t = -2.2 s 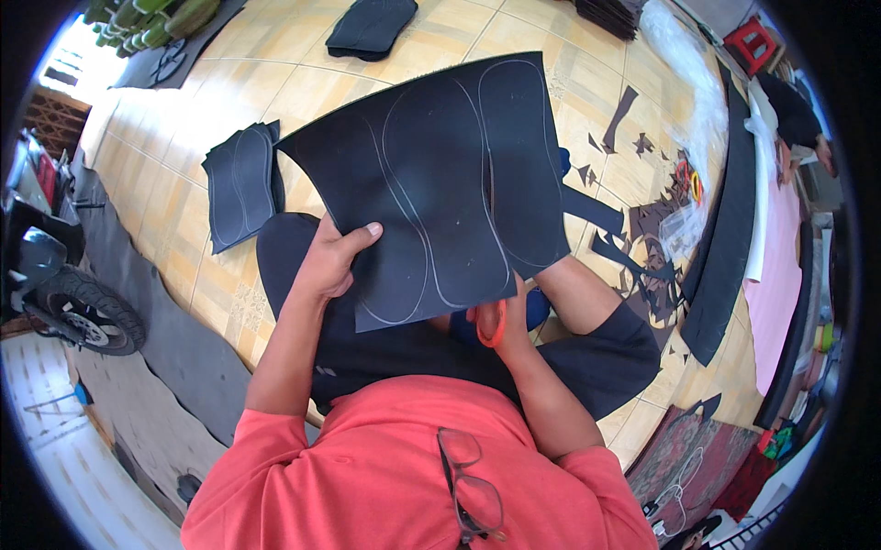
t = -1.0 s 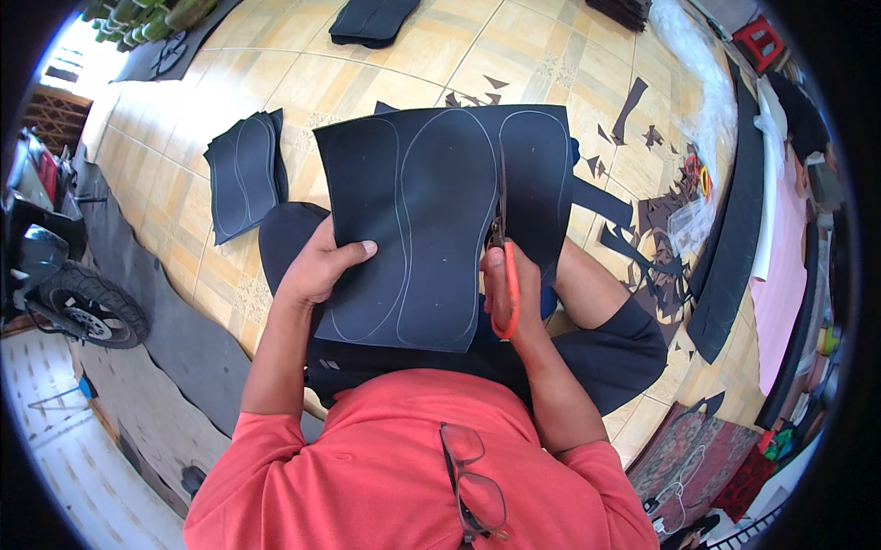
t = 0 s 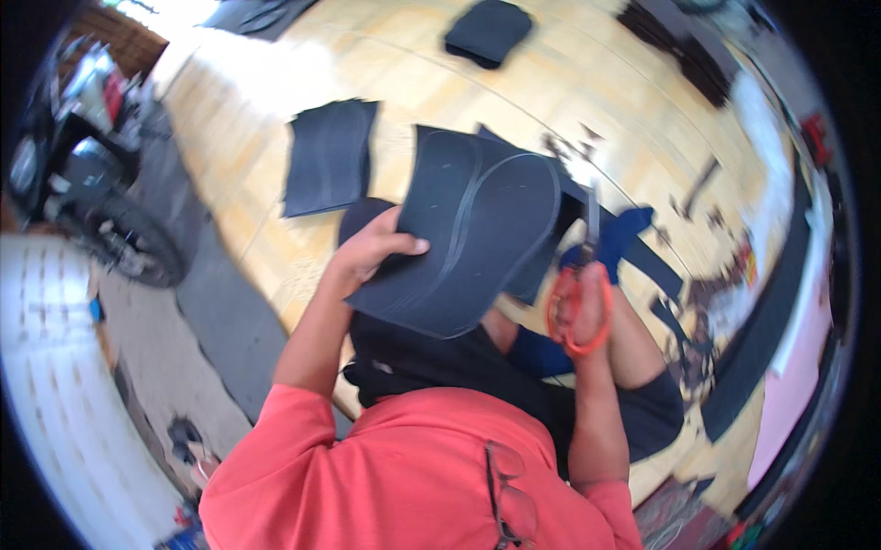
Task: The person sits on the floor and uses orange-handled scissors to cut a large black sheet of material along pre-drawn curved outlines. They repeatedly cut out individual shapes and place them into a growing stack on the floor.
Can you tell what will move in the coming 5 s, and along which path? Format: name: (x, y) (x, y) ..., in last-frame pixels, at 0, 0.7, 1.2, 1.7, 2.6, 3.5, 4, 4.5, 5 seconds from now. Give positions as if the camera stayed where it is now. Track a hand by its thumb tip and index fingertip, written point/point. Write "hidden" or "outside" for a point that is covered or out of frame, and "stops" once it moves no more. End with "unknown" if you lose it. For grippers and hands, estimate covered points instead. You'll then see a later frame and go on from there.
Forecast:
orange-handled scissors: (585, 268) (576, 298) (553, 304) (569, 305) (722, 381) (702, 451) (703, 449) (697, 457) (717, 428)
black panel with two outlines: (461, 227) (342, 150) (332, 147) (332, 147) hidden hidden hidden hidden hidden
narrow black piece with one outline: (544, 254) (544, 254) (543, 233) (420, 117) (346, 147) stops
long black sheet with outlines: (757, 323) (757, 323) (757, 323) (757, 323) (757, 323) (757, 323) (770, 391) (771, 329) (690, 196)
left hand: (423, 244)/(437, 211) (321, 174)/(301, 155) (521, 264)/(511, 212) (398, 144)/(391, 129) (529, 170)/(522, 168) (718, 364)/(709, 345) (718, 387)/(718, 374) (752, 306)/(749, 297) (578, 143)/(585, 133)
right hand: (597, 265)/(565, 294) (584, 295)/(557, 316) (547, 307)/(536, 325) (564, 307)/(548, 322) (712, 366)/(706, 367) (707, 441)/(699, 445) (710, 439)/(705, 442) (705, 445)/(700, 446) (713, 418)/(711, 423)

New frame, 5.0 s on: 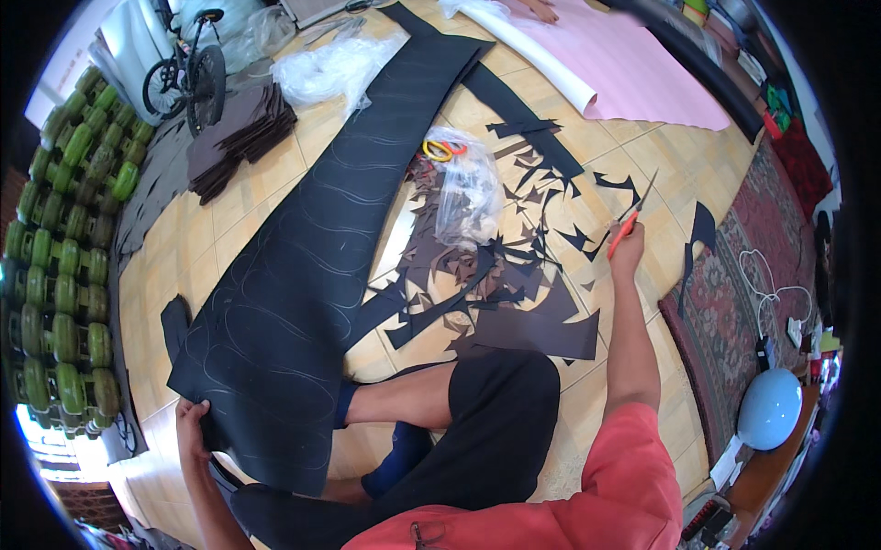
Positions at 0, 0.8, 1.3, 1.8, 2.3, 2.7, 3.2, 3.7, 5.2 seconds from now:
orange-handled scissors: (632, 220) (359, 339) (334, 367) (307, 422) (289, 482) (302, 499) (296, 494) (288, 484) (276, 465)
long black sheet with outlines: (324, 241) (298, 306) (242, 394) (240, 398) (250, 402) (233, 429) (219, 440) (210, 447) (223, 433)
left hand: (208, 405)/(209, 387) (246, 461)/(236, 450) (290, 471)/(268, 451) (233, 463)/(242, 455) (278, 439)/(278, 430) (261, 469)/(251, 460) (257, 471)/(252, 462) (260, 479)/(253, 469) (261, 484)/(259, 475)
right hand: (616, 226)/(623, 229) (344, 357)/(357, 355) (322, 387)/(332, 382) (308, 441)/(315, 433) (286, 494)/(306, 493) (290, 497)/(319, 513) (282, 492)/(314, 510) (276, 491)/(308, 502) (268, 466)/(297, 482)

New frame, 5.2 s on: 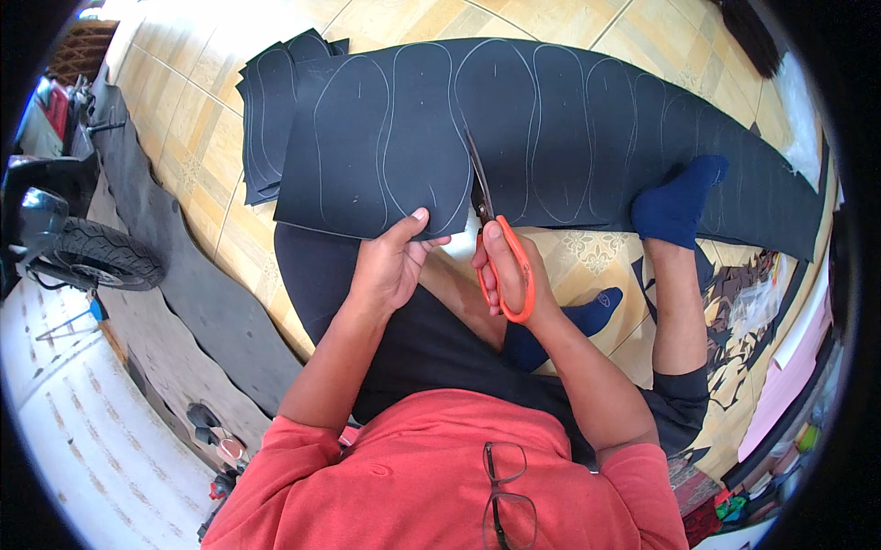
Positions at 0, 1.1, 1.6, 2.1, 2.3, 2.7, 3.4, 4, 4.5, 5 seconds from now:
orange-handled scissors: (493, 227) (475, 169) (477, 143) (537, 174) (622, 215) (692, 309) (608, 326) (599, 332) (605, 335) (592, 339)
long black sheet with outlines: (544, 137) (568, 124) (597, 136) (787, 318) stops
black panel with two outlines: hidden (378, 160) (375, 165) (339, 163) (442, 223) (545, 230) (504, 154) (459, 146) (485, 172) (460, 176)
left hand: (422, 213)/(419, 188) (415, 236)/(431, 224) (408, 247)/(421, 229) (358, 283)/(356, 241) (335, 315)/(342, 254) (336, 351)/(425, 217) (477, 266)/(447, 173) (452, 255)/(433, 181) (454, 263)/(446, 196) (425, 249)/(415, 186)
right hand: (492, 224)/(480, 267) (466, 157)/(454, 185) (474, 128)/(451, 170) (559, 157)/(512, 198) (621, 221)/(579, 227) (635, 321)/(634, 277) (577, 344)/(586, 318) (586, 348)/(570, 354) (596, 354)/(569, 354) (580, 359)/(563, 363)

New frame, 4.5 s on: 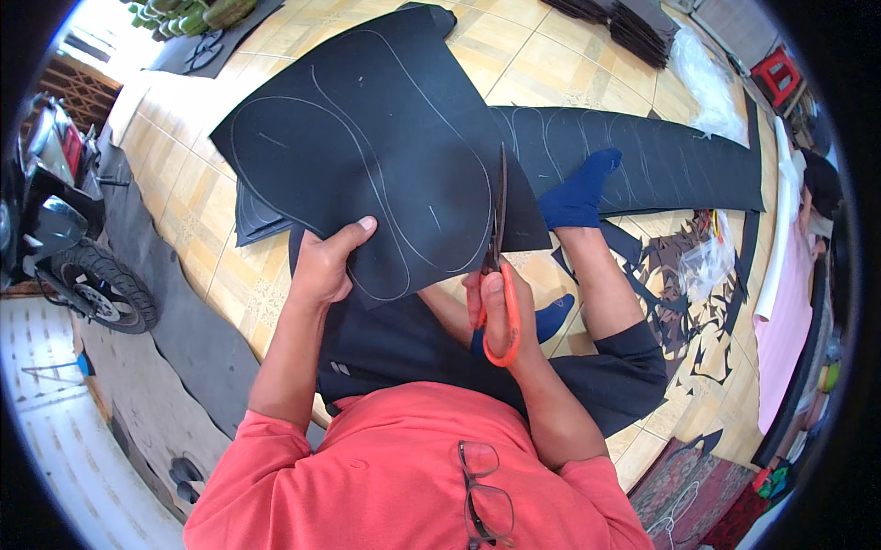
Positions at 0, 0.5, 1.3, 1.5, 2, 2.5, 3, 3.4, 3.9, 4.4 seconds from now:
orange-handled scissors: (497, 264) (494, 279) (504, 275) (502, 276) (506, 262) (511, 247) (517, 241) (505, 279) (520, 280) (523, 276)
long black sheet with outlines: (626, 159) (626, 159) (626, 159) (626, 159) (626, 159) (626, 159) (626, 159) (626, 159) (541, 158) (566, 165)
black panel with two outlines: (372, 154) (364, 168) (408, 210) (409, 214) (418, 241) (411, 248) (340, 218) (268, 174) stops
curved black offcut strip: hidden hidden hidden hidden (526, 194) (521, 197) hidden hidden hidden (490, 261)
left hand: (369, 219)/(364, 187) (353, 219)/(350, 192) (383, 255)/(389, 225) (386, 263)/(393, 231) (395, 287)/(403, 255) (378, 297)/(392, 266) (322, 242)/(330, 220) (253, 186)/(237, 182) (468, 263)/(475, 234) (431, 222)/(418, 205)
right hand: (489, 274)/(478, 293) (485, 291)/(481, 311) (486, 281)/(493, 304) (486, 275)/(491, 297) (493, 255)/(487, 273) (501, 252)/(491, 277) (521, 239)/(502, 270) (504, 273)/(491, 298) (514, 280)/(500, 298) (512, 277)/(502, 294)

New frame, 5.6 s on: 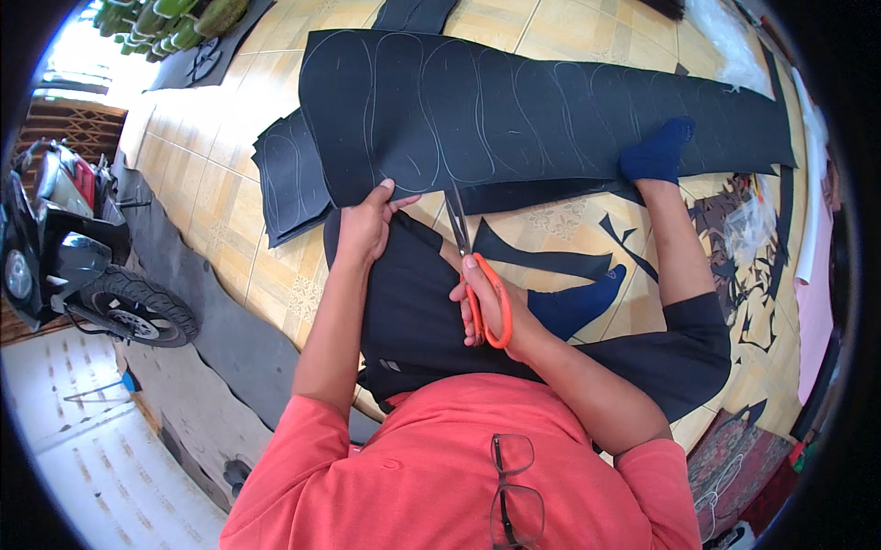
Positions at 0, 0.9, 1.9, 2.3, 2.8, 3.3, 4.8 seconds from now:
orange-handled scissors: (472, 264) (460, 239) (472, 207) (469, 188) (468, 195) (459, 194) (533, 242)
long black sheet with outlines: (530, 121) (508, 116) (491, 113) (497, 104) (518, 102) (536, 104) (599, 118)
black panel with two outlines: hidden hidden hidden (377, 160) (376, 174) (380, 186) (290, 170)
left hand: (388, 181)/(383, 159) (395, 211)/(391, 190) (393, 223)/(393, 203) (398, 229)/(402, 211) (405, 253)/(411, 233) (407, 272)/(415, 249) (447, 175)/(422, 162)
right hand: (472, 255)/(461, 302) (455, 237)/(449, 275) (469, 207)/(473, 243) (464, 186)/(466, 219) (448, 190)/(449, 211) (436, 177)/(436, 188) (530, 241)/(517, 273)

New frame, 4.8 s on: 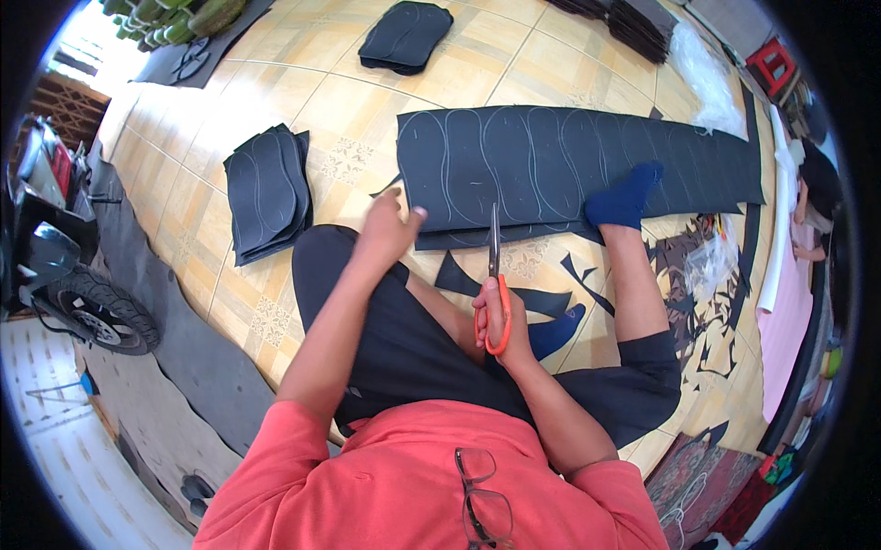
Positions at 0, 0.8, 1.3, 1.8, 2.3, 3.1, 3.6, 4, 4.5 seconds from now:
orange-handled scissors: (496, 280) (505, 286) (446, 302) (434, 281) (438, 269) (443, 242) (444, 223) (434, 211) (428, 202)
long black sheet with outlines: (571, 165) (588, 172) (510, 179) (497, 174) (494, 173) (491, 160) (490, 156) (488, 150) (489, 144)
left hand: (417, 210)/(395, 194) (472, 214)/(471, 202) (382, 218)/(380, 196) (385, 240)/(392, 225) (386, 248)/(390, 230) (383, 251)/(390, 237) (383, 255)/(390, 241) (377, 261)/(387, 249) (372, 263)/(385, 252)
right hand: (493, 280)/(479, 308) (502, 284)/(484, 314) (447, 296)/(435, 335) (429, 279)/(418, 311) (433, 267)/(422, 300) (444, 234)/(436, 273) (440, 218)/(440, 253) (422, 201)/(421, 237) (415, 191)/(412, 211)

